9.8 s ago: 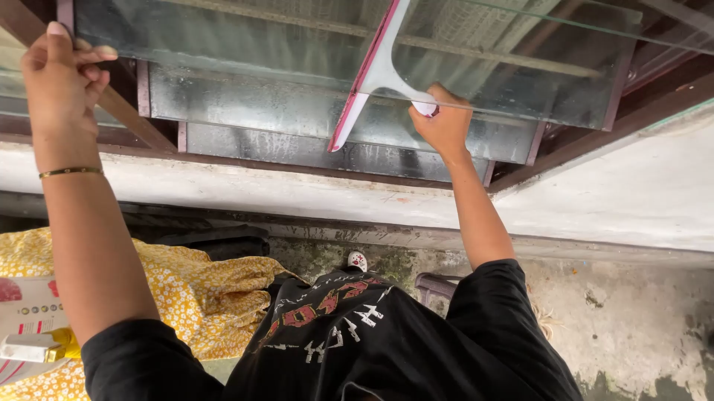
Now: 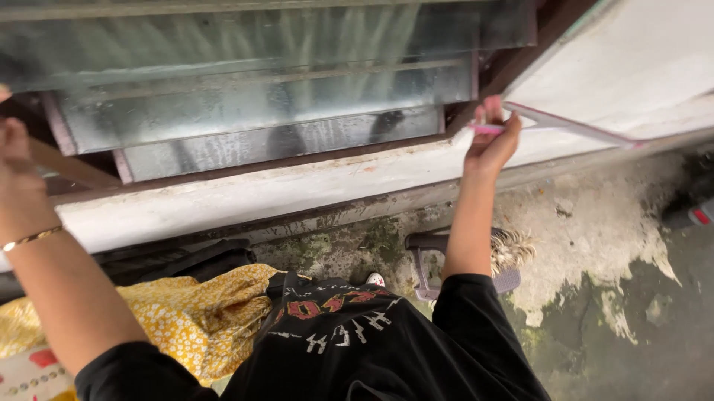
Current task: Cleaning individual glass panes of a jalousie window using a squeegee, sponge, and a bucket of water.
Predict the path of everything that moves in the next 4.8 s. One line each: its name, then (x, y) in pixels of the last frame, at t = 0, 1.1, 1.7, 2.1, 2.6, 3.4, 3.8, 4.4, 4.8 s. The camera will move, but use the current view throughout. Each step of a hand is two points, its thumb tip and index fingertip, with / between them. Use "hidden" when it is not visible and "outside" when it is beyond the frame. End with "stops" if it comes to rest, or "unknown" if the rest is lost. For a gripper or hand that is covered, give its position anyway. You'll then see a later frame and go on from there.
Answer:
white and pink squeegee: (543, 120) (537, 81) (536, 93) (528, 161) (486, 201) (207, 208) (126, 167) (86, 147) (95, 143)
glass louver pane: (262, 31) (285, 39) (283, 40) (274, 57) stops
left hand: (14, 115)/(2, 88) outside outside outside outside (69, 243)/(108, 235) (82, 226)/(97, 217) (50, 169)/(73, 168) (74, 162)/(80, 164)
right hand: (516, 116)/(508, 106) (559, 67)/(560, 70) (563, 77)/(558, 71) (505, 154)/(503, 160) (460, 235)/(465, 234) (270, 217)/(257, 203) (187, 166)/(154, 166) (149, 136)/(111, 136) (186, 114)/(112, 133)

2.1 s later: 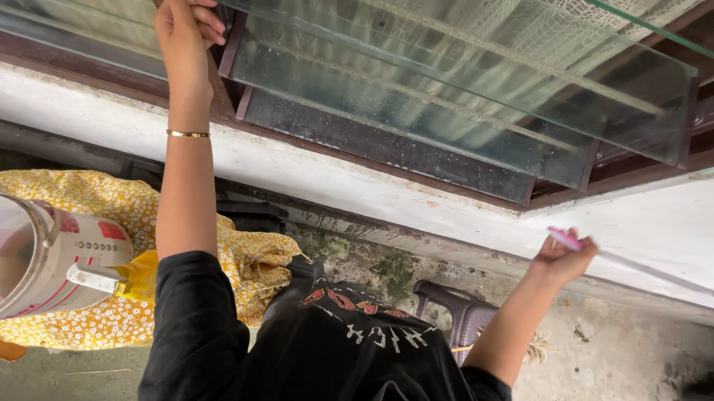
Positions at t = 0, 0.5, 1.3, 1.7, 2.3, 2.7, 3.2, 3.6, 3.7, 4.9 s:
white and pink squeegee: (608, 255) (540, 274) (316, 157) (276, 93) (250, 64) (255, 64) (257, 63) (277, 70) (279, 70) (245, 134)
left hand: outside/(215, 9) (185, 3)/(196, 12) (191, 133)/(219, 142) (209, 124)/(221, 124) (213, 68)/(226, 76) (229, 72)/(230, 76) (230, 70)/(232, 75) (228, 71)/(230, 76) (227, 70)/(230, 76) (231, 210)/(241, 195)
right hand: (586, 238)/(582, 243) (500, 293)/(505, 295) (365, 190)/(357, 173) (321, 115)/(296, 103) (299, 78)/(271, 65) (333, 75)/(270, 63) (328, 76)/(270, 62) (358, 85)/(292, 70) (359, 86)/(295, 69) (298, 155)/(280, 136)

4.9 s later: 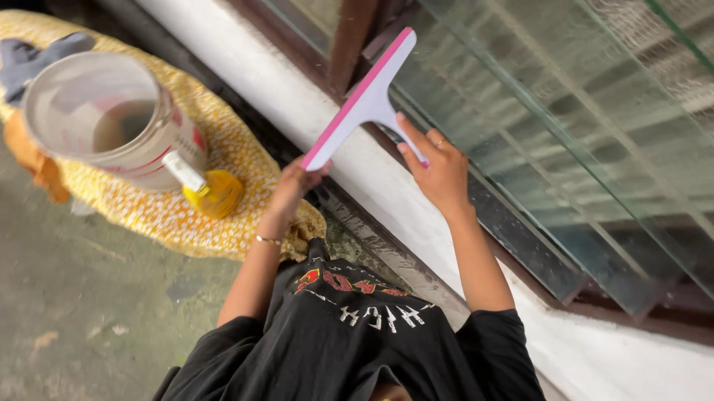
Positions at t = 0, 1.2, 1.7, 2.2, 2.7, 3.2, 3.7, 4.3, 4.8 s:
white and pink squeegee: (370, 105) (145, 87) (253, 85) (311, 182) (75, 376) outside outside outside outside
green sponge: hidden hidden hidden hidden hidden hidden hidden (96, 105) (74, 86)
left hand: (307, 164)/(320, 156) (128, 197)/(79, 157) (132, 205)/(95, 181) (341, 260)/(334, 241) (220, 365)/(221, 346) outside outside outside outside
right hand: (403, 146)/(399, 121) (199, 104)/(173, 90) (280, 112)/(271, 94) (311, 227)/(312, 220) (308, 265)/(285, 254) (81, 81)/(78, 80) (175, 152)/(168, 141) (81, 113)/(89, 97) (52, 103)/(66, 92)

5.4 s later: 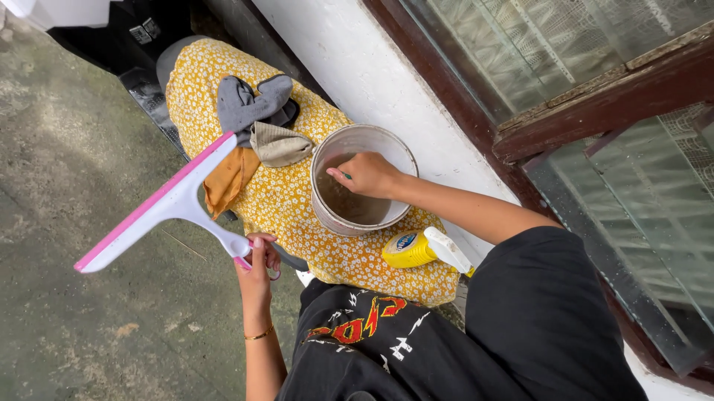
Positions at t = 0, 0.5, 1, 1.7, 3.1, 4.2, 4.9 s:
white and pink squeegee: (178, 200) (175, 206) (178, 207) (208, 226) (557, 266) (534, 240) (525, 245)
green sponge: (345, 175) hidden hidden (425, 151) outside (693, 189) (650, 174)
left hand: (257, 239)/(273, 238) (256, 242)/(272, 241) (259, 245)/(275, 245) (294, 263)/(302, 266) (544, 319)/(538, 331) (524, 287)/(519, 300) (517, 293)/(507, 304)
right hand: (331, 170)/(352, 183) (328, 173)/(349, 183) (329, 182)/(355, 187) (423, 147)/(416, 144) outside (659, 192)/(680, 173) (616, 183)/(638, 160)

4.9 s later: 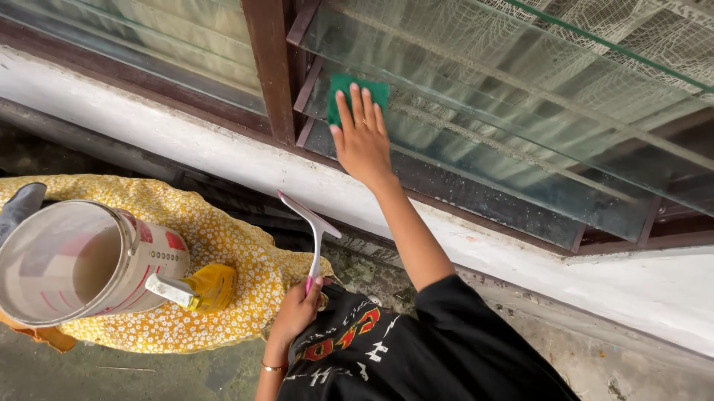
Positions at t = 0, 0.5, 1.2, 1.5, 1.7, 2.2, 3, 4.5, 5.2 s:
white and pink squeegee: (316, 224) (315, 229) (322, 227) (327, 227) (337, 229) (346, 233) (364, 230) (398, 229) (399, 228)
green sponge: (357, 100) (344, 88) (392, 102) (355, 95) (407, 115) (442, 131) (498, 126) (625, 174) (620, 187)
left hand: (321, 278)/(333, 289) (318, 281)/(331, 293) (323, 281)/(334, 291) (329, 279)/(340, 288) (335, 282)/(343, 293) (342, 285)/(348, 292) (356, 281)/(363, 290) (382, 277)/(384, 286) (387, 275)/(389, 284)
right hand: (333, 126)/(339, 93) (318, 113)/(328, 81) (365, 117)/(382, 87) (330, 113)/(342, 80) (379, 129)/(396, 99) (414, 146)/(430, 116) (462, 139)/(485, 114) (589, 179)/(621, 162) (583, 196)/(610, 174)

